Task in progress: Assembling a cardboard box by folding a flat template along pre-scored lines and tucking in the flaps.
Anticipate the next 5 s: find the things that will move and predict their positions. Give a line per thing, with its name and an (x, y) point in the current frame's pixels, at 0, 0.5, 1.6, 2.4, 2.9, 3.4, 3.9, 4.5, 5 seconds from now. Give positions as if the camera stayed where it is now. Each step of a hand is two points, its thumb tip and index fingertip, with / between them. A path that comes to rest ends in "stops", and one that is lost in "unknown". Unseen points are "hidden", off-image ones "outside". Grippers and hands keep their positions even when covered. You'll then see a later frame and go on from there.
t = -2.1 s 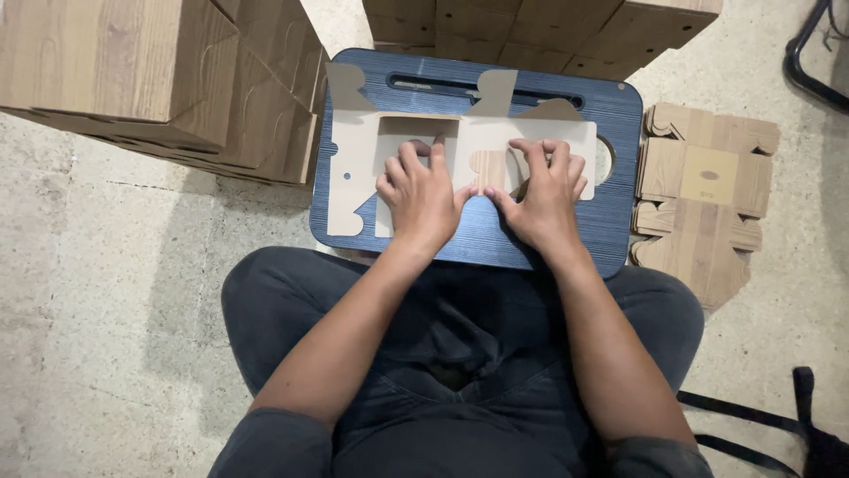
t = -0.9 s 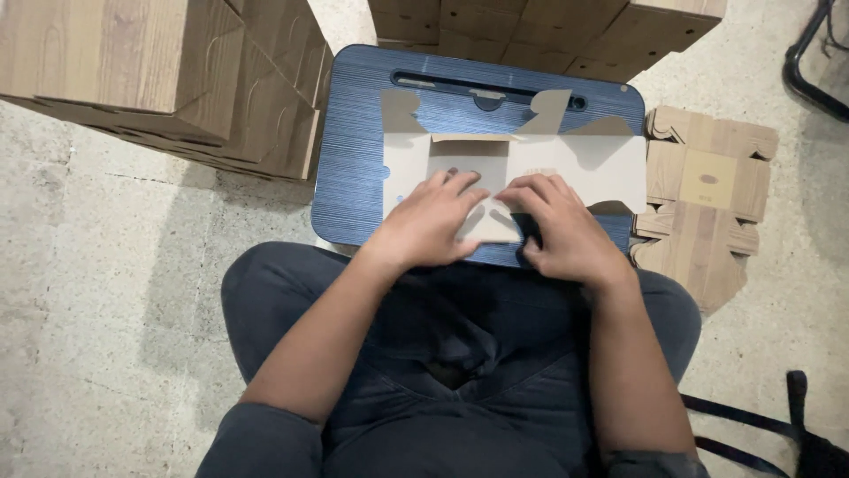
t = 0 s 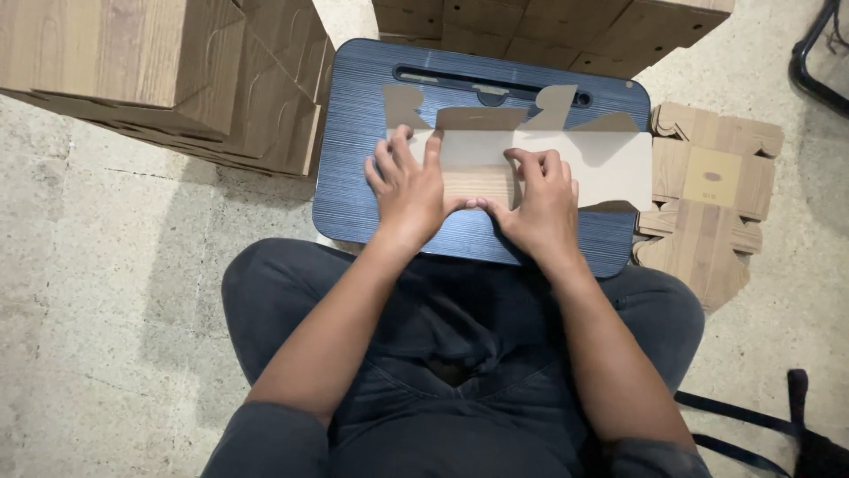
wood-grain cardboard box template: (507, 161) (506, 161) (547, 160) (544, 153) (545, 152) (545, 153) (545, 157) (553, 148) (550, 150)
left hand: (465, 209)/(436, 135) (466, 209)/(435, 136) (453, 278)/(473, 156) (450, 207)/(439, 140) (448, 209)/(425, 133) (446, 207)/(420, 133) (428, 204)/(429, 182) (487, 193)/(484, 185) (469, 191)/(467, 179)
right hand: (485, 207)/(508, 153) (484, 208)/(507, 153) (513, 221)/(546, 153) (461, 206)/(504, 175) (462, 205)/(501, 172) (464, 204)/(500, 173) (509, 197)/(525, 160) (537, 188)/(530, 182) (531, 185)/(522, 181)

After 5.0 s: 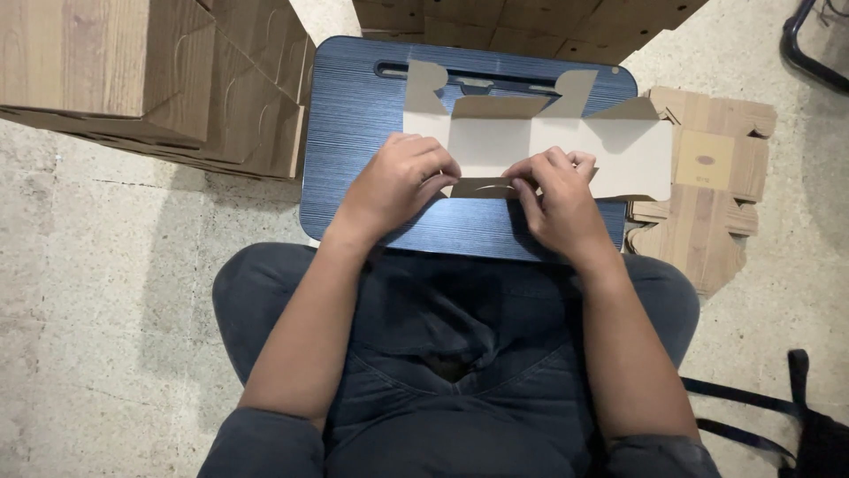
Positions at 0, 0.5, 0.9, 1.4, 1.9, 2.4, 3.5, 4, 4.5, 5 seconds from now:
left hand: (454, 188)/(451, 177) (392, 240)/(417, 187) (425, 191)/(424, 186) (456, 168)/(447, 172) (461, 171)/(452, 176) (466, 182)/(454, 182) (490, 186)/(484, 177) (480, 179)/(480, 168) (490, 189)/(484, 183) (491, 189)/(486, 184)
right hand: (517, 179)/(507, 175) (521, 175)/(513, 171) (515, 177)/(507, 175) (518, 177)/(505, 178) (520, 176)/(505, 178) (521, 180)/(501, 181) (515, 186)/(508, 177) (561, 185)/(556, 187) (533, 176)/(529, 177) (512, 174)/(512, 190)

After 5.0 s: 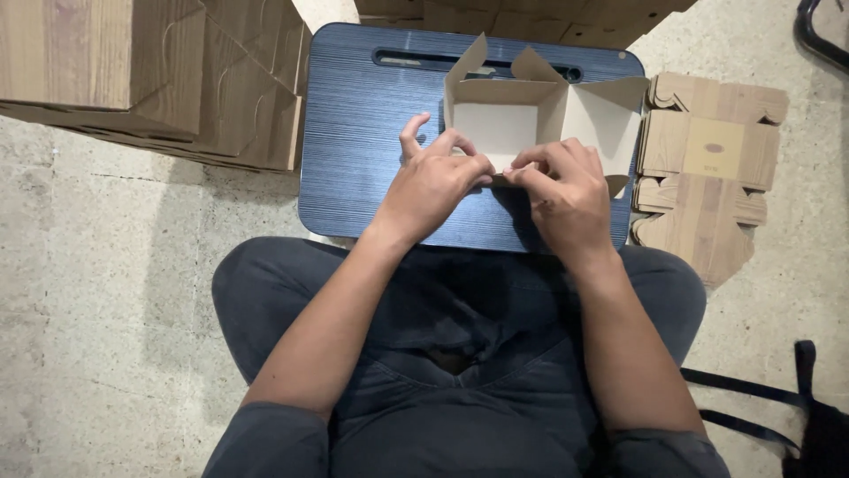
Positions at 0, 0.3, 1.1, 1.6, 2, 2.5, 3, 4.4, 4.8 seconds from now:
wood-grain cardboard box template: (537, 127) (541, 126) (504, 181) (479, 160) (429, 145) (433, 145) (442, 150) (438, 154) (432, 152)
left hand: (493, 180)/(487, 175) (492, 180)/(482, 175) (510, 226)/(506, 211) (484, 206)/(478, 204) (466, 179)/(465, 181) (464, 182)/(464, 181) (467, 188)/(470, 188) (470, 190)/(478, 188) (450, 193)/(452, 190)
right hand: (514, 165)/(514, 180) (505, 173)/(509, 181) (543, 169)/(535, 175) (579, 150)/(552, 165) (506, 195)/(496, 198) (507, 181)/(503, 186) (518, 179)/(519, 179) (507, 187)/(504, 183) (513, 180)/(493, 182)

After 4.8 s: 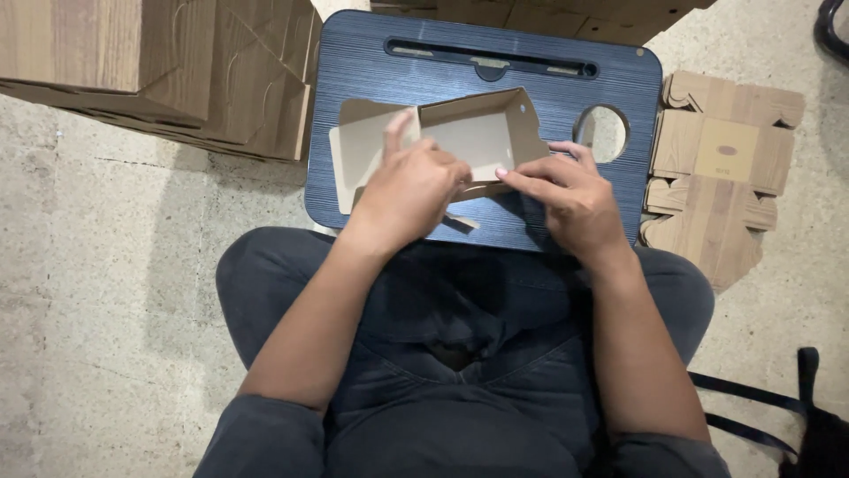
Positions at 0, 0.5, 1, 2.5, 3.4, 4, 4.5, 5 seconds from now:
wood-grain cardboard box template: (444, 146) (451, 139) (449, 139) (463, 129) (466, 129) (471, 137) (501, 146) (508, 117)
left hand: (461, 189)/(462, 186) (474, 191)/(471, 186) (462, 189)/(459, 184) (459, 175)/(454, 169) (480, 176)/(475, 179) (438, 156)/(419, 173) (439, 133)/(457, 112) (513, 214)/(419, 67)
right hand: (526, 177)/(506, 178) (513, 181)/(513, 188) (507, 185)/(509, 195) (513, 174)/(517, 189) (506, 183)/(511, 185) (578, 161)/(528, 148) (560, 174)/(553, 179) (553, 182)/(561, 166)

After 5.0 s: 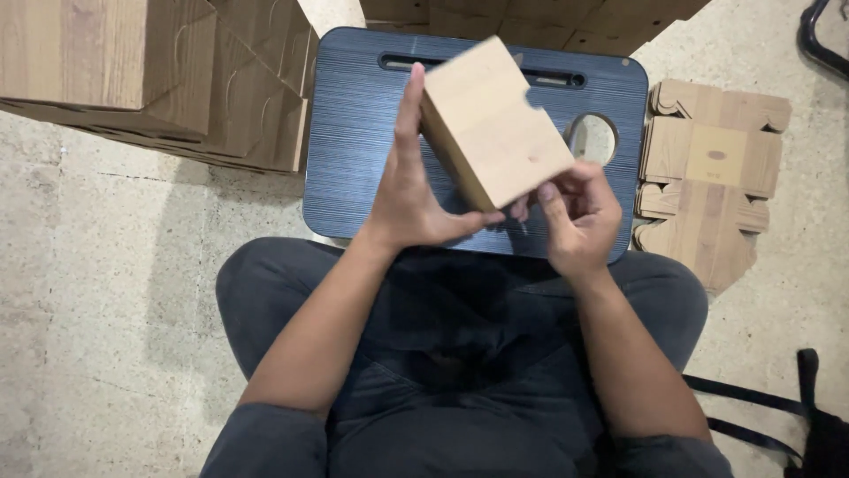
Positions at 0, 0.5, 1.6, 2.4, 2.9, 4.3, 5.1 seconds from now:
wood-grain cardboard box template: (496, 126) (441, 107) (521, 145) (538, 164) (506, 154) (491, 175) (502, 166)
left hand: (503, 219)/(409, 81) (427, 128)/(354, 38) (509, 185)/(513, 142) (519, 194)/(525, 150) (467, 147)/(470, 127) (485, 164)/(449, 104) (473, 140)/(463, 110)
right hand: (542, 187)/(549, 172) (559, 160)/(572, 137) (546, 186)/(570, 175) (524, 186)/(570, 172) (486, 227)/(535, 133) (522, 198)/(492, 183) (537, 241)/(540, 154)

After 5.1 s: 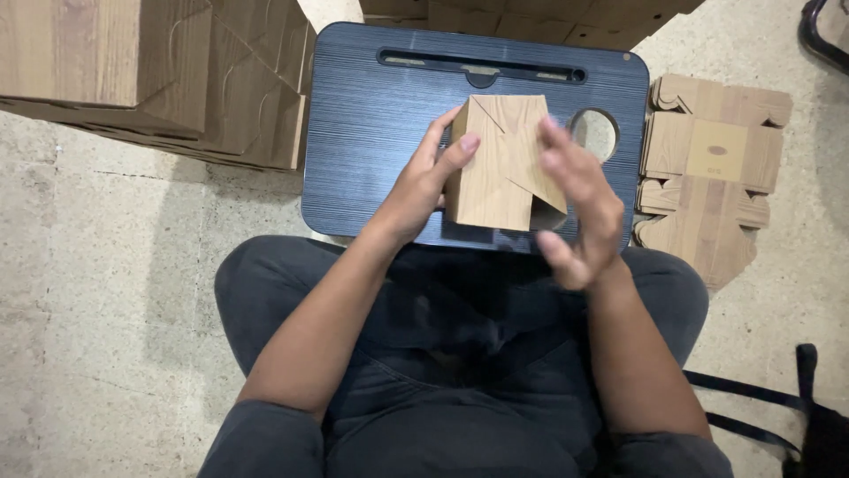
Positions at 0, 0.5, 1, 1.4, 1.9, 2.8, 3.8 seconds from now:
wood-grain cardboard box template: (504, 162) (509, 176) (514, 182) (519, 183) (517, 183) (522, 180) (534, 182)
left hand: (475, 136)/(464, 105) (477, 140)/(503, 132) (503, 183)/(486, 96) (501, 173)/(487, 97) (492, 169)/(480, 91) (500, 183)/(479, 94) (512, 211)/(494, 103)
right hand: (540, 238)/(543, 150) (525, 270)/(568, 138) (555, 188)/(557, 113) (553, 185)/(561, 114) (556, 182)/(563, 111) (588, 189)/(565, 119) (596, 206)/(567, 111)

